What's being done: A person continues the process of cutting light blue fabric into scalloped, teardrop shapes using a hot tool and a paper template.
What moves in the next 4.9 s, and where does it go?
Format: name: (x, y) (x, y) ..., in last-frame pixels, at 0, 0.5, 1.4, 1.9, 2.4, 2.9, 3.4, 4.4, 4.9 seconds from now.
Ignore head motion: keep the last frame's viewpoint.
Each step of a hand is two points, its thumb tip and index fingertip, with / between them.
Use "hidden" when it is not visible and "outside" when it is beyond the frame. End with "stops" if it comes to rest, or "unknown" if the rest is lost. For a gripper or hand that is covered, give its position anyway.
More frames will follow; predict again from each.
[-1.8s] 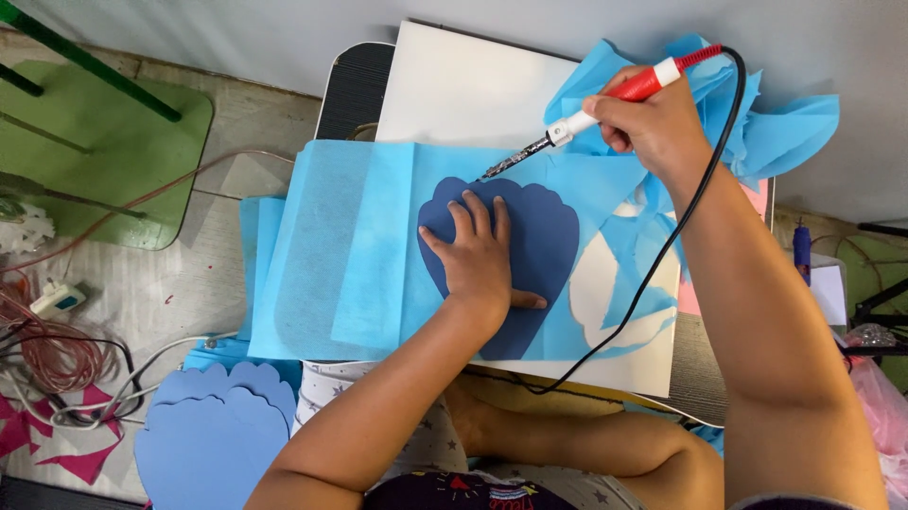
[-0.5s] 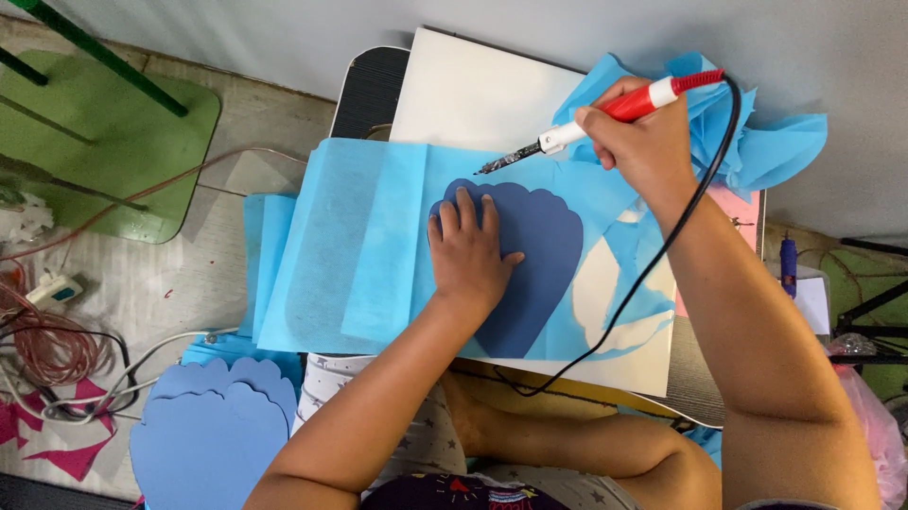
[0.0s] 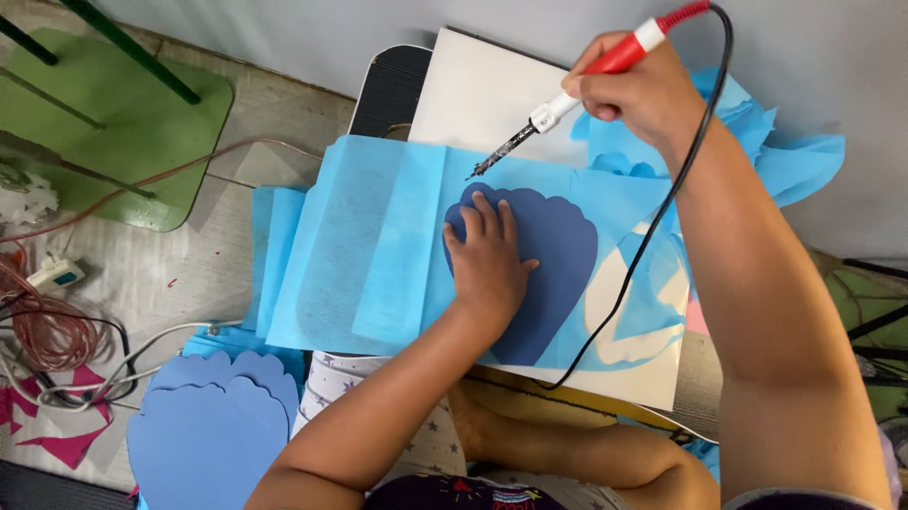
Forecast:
red and white soldering iron: (563, 103) (515, 88) (517, 86) (532, 85) (569, 113) (592, 144) (604, 173) (595, 139) (569, 93)
right hand: (567, 89)/(574, 90) (507, 78)/(513, 77) (521, 75)/(518, 72) (539, 73)/(536, 72) (575, 103)/(578, 104) (604, 139)/(602, 133) (612, 170)/(613, 164) (596, 128)/(607, 133) (574, 83)/(578, 81)

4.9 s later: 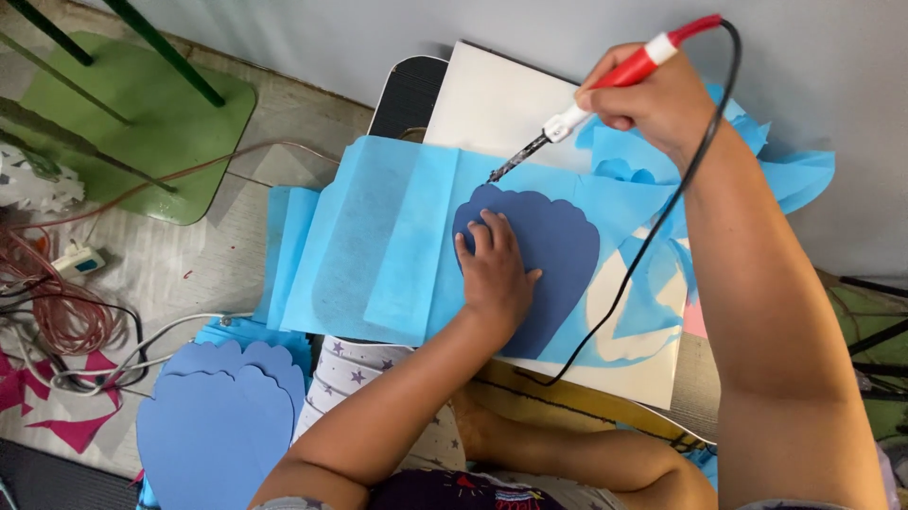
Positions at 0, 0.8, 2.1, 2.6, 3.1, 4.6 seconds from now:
red and white soldering iron: (576, 115) (498, 107) (521, 110) (519, 106) (513, 104) (827, 213)
left hand: (537, 272)/(500, 216) (520, 282)/(499, 219) (524, 289)/(500, 222) (523, 289)/(501, 221) (523, 288)/(501, 221) (500, 246)/(506, 222)
right hand: (581, 106)/(584, 104) (496, 99)/(496, 94) (523, 100)/(528, 101) (522, 99)/(522, 95) (515, 96)/(512, 89) (879, 247)/(869, 219)

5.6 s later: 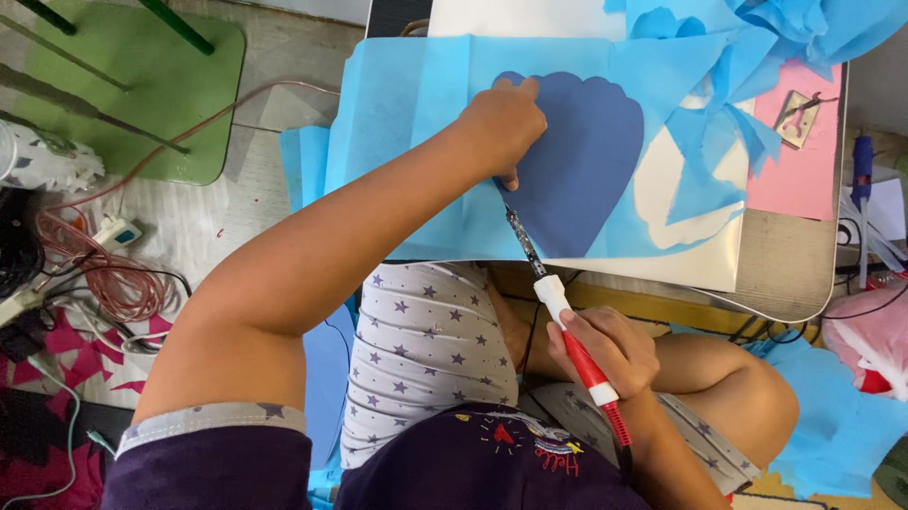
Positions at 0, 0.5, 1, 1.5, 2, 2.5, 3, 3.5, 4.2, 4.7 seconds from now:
red and white soldering iron: (558, 305) (549, 299) (550, 299) (549, 301) (553, 305) (557, 306) (564, 308) (565, 306) (576, 310) (586, 316)
left hand: (510, 191)/(514, 146) (509, 191)/(509, 160) (511, 195)/(514, 161) (511, 190)/(516, 158) (522, 198)/(516, 157) (526, 205)/(516, 153) (538, 206)/(525, 136) (529, 200)/(546, 147) (535, 210)/(549, 140) (536, 211)/(549, 137)
right hand: (552, 321)/(565, 313) (545, 309)/(555, 305) (545, 310)/(556, 307) (544, 313)/(554, 308) (546, 322)/(556, 314) (549, 323)/(558, 315) (555, 326)/(564, 319) (556, 325)/(564, 316) (566, 330)/(578, 320) (579, 333)/(588, 324)

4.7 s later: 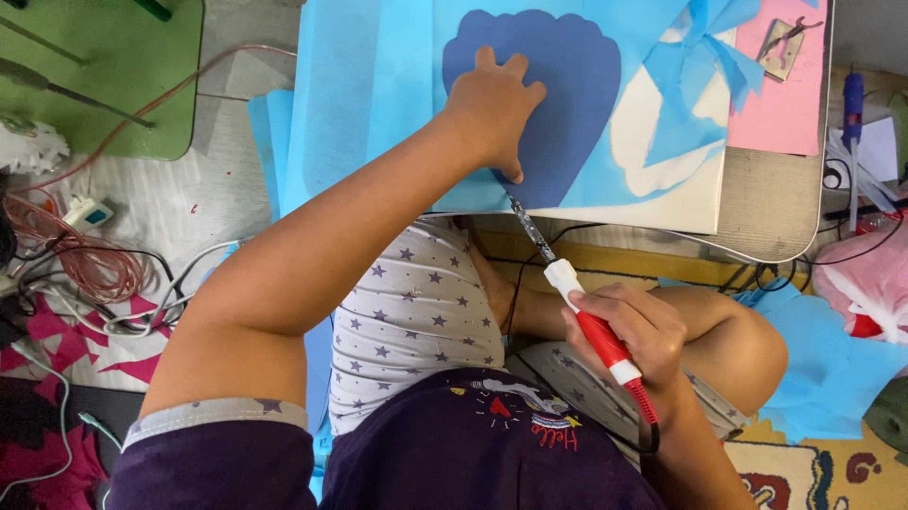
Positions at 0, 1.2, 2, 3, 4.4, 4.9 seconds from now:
red and white soldering iron: (572, 289) (589, 294) (611, 304) (510, 243) (526, 263) (545, 279)
left hand: (521, 183)/(530, 102) (525, 190)/(534, 89) (481, 100)/(539, 95) (493, 113)/(545, 117) (487, 134)/(543, 116) (488, 126)/(545, 114)
right hand: (565, 308)/(574, 298) (584, 312)/(592, 302) (610, 323)/(627, 315) (503, 260)/(514, 252) (520, 282)/(531, 273) (541, 297)/(554, 292)

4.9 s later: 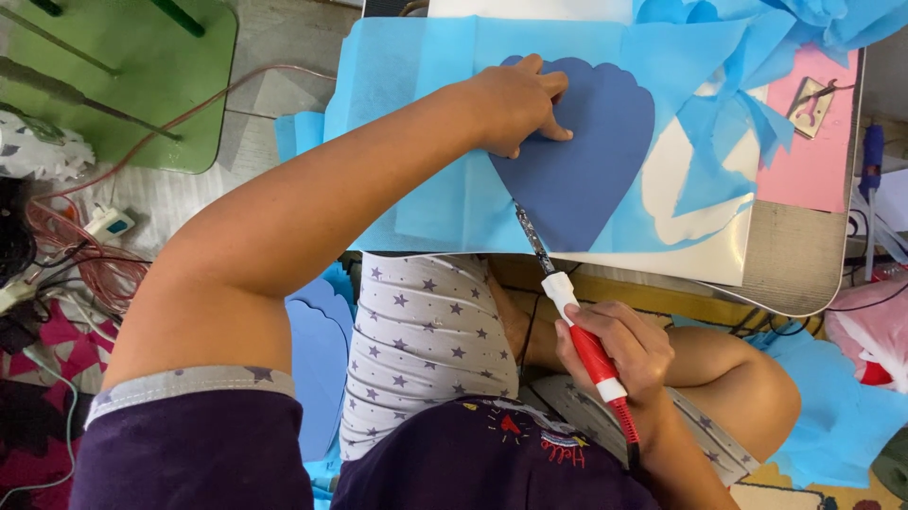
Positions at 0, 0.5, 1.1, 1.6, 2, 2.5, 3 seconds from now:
red and white soldering iron: (566, 302) (538, 136) outside outside outside outside outside
left hand: (509, 142)/(567, 132) (552, 167)/(537, 135) (576, 197)/(551, 118) (569, 186)/(546, 112) (535, 171)/(543, 117) (542, 163)/(545, 114) (537, 169)/(544, 112)

